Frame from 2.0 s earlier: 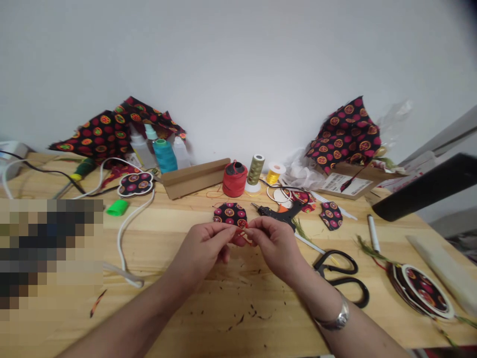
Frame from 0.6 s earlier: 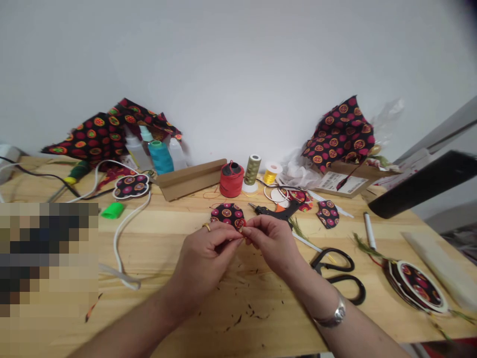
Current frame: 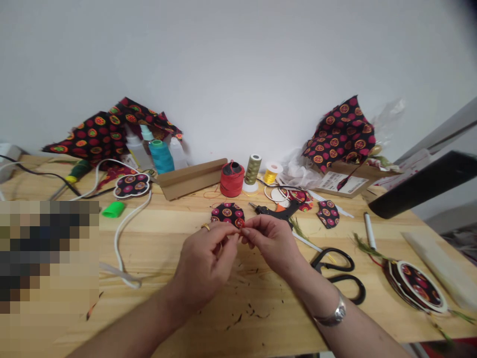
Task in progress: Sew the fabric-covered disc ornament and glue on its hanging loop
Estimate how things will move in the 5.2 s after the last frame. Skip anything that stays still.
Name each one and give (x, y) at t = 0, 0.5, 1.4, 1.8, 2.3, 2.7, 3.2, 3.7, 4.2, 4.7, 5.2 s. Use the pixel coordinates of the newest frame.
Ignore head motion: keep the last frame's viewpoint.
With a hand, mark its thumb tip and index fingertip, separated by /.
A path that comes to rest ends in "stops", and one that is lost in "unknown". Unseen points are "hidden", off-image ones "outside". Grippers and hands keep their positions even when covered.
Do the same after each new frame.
short red cord: (241, 230) (239, 231) (239, 232) (236, 230) (237, 226) (236, 231) (231, 235) (240, 234) (241, 239) (241, 228) (235, 217)
left hand: (235, 237)/(241, 234) (238, 235)/(244, 231) (239, 231)/(239, 237) (237, 229)/(238, 235) (235, 228)/(237, 231) (235, 229)/(237, 232) (236, 228)/(235, 237) (241, 234)/(237, 248) (244, 237)/(238, 253) (237, 224)/(241, 230) (237, 220)/(237, 214)
right hand: (243, 231)/(242, 231) (244, 234)/(237, 235) (243, 224)/(239, 240) (240, 235)/(237, 237) (238, 234)/(236, 241) (243, 245)/(234, 242) (235, 254)/(226, 241) (242, 242)/(235, 215) (248, 236)/(240, 240) (250, 227)/(248, 232) (237, 220)/(237, 228)

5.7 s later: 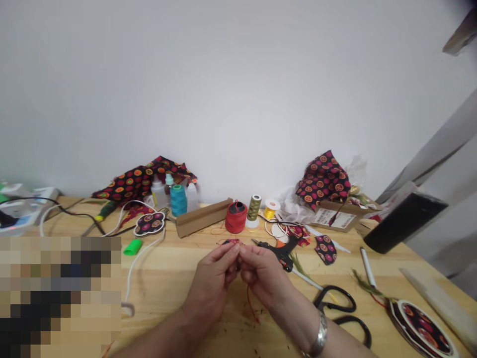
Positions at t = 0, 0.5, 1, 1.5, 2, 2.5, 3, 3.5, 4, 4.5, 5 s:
short red cord: (238, 244) (244, 270) (244, 268) (245, 271) (245, 272) (245, 266) (247, 261) (247, 262) (236, 255) (205, 224) (203, 223)
needle with thin red thread: hidden hidden hidden hidden hidden hidden hidden hidden hidden (220, 245) (228, 219)
left hand: (243, 247)/(243, 249) (248, 260)/(248, 268) (247, 262)/(242, 276) (247, 266)/(247, 273) (245, 261)/(243, 268) (245, 264)/(246, 273) (243, 272)/(251, 271) (246, 262)/(245, 273) (240, 254)/(237, 260) (206, 229)/(207, 229) (204, 228)/(205, 228)
right hand: (239, 248)/(240, 260) (239, 262)/(234, 253) (243, 259)/(244, 266) (245, 256)/(246, 265) (265, 234)/(256, 243) (247, 259)/(246, 267) (253, 260)/(248, 266) (255, 261)/(251, 269) (275, 233)/(272, 242) (227, 243)/(225, 246) unknown

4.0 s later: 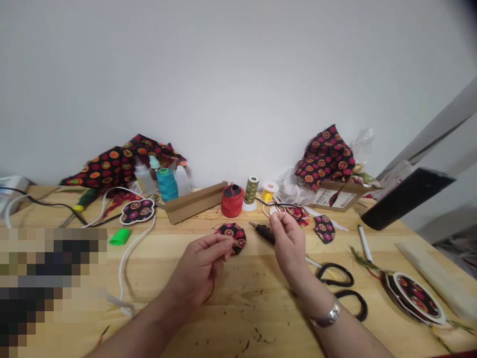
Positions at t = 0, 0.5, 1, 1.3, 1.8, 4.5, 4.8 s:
short red cord: (232, 241) (195, 210) (192, 208) (192, 208) (191, 206) (204, 215) (205, 215)
needle with thin red thread: hidden (215, 230) (222, 203) (226, 184) (212, 224) (248, 274) (247, 296)
left hand: (237, 240)/(234, 246) (196, 215)/(198, 214) (194, 214)/(196, 214) (194, 214)/(196, 216) (193, 213)/(195, 215) (205, 220)/(207, 220) (207, 222)/(207, 226)
right hand: (274, 216)/(271, 226) (223, 228)/(221, 231) unknown

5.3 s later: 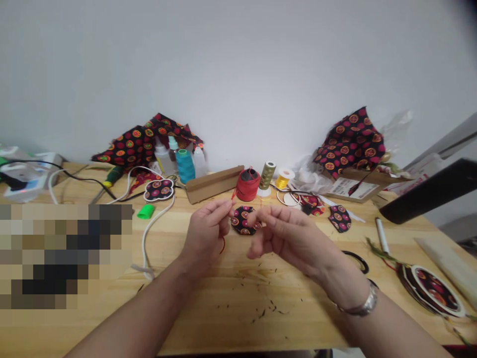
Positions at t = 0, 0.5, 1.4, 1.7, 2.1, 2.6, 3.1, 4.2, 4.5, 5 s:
short red cord: (232, 200) (242, 207) (252, 218) (254, 221) (255, 223) (256, 224) (257, 225) (250, 222) (253, 223) (255, 224)
needle with thin red thread: (256, 213) (252, 211) (259, 218) (259, 219) (259, 218) (259, 218) (259, 217) (256, 227) (257, 224) (256, 222)
left hand: (235, 203)/(234, 212) (242, 208)/(244, 212) (251, 216)/(254, 222) (254, 219)/(256, 226) (256, 222)/(257, 225) (259, 223)/(259, 229) (259, 224)/(258, 229) (252, 219)/(250, 225) (254, 223)/(254, 227) (256, 223)/(256, 229)
right hand: (264, 216)/(256, 224) (255, 214)/(252, 214) (263, 216)/(257, 223) (263, 216)/(258, 222) (263, 215)/(259, 220) (263, 215)/(259, 221) (264, 215)/(260, 219) (257, 225)/(255, 228) (258, 224)/(254, 229) (258, 220)/(257, 225)

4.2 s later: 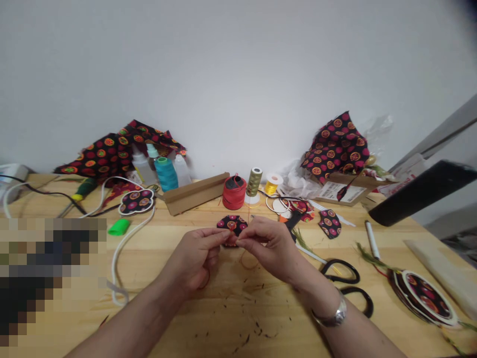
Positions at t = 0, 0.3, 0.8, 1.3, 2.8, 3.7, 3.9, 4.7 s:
left hand: (233, 233)/(233, 239) (236, 237)/(236, 241) (238, 237)/(239, 244) (237, 235)/(234, 246) (236, 235)/(236, 247) (235, 235)/(239, 241) (237, 236)/(240, 242) (239, 237)/(241, 247)
right hand: (239, 239)/(236, 243) (240, 238)/(236, 244) (241, 233)/(240, 239) (245, 236)/(237, 232) (240, 236)/(236, 234) (242, 240)/(239, 245) stops

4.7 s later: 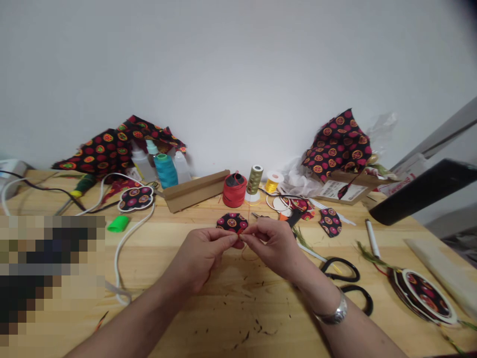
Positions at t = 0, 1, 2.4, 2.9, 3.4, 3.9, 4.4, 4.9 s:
short red cord: (239, 238) (242, 246) (245, 250) (232, 238) (244, 250) (240, 235) stops
needle with thin red thread: (241, 237) (245, 247) (245, 245) (236, 244) (240, 244) stops
left hand: (240, 235)/(242, 244) (239, 251)/(247, 260) (248, 249)/(241, 267) (234, 229)/(232, 242) (247, 251)/(244, 267) (240, 234)/(237, 249) (237, 231)/(236, 246) (236, 234)/(239, 244)

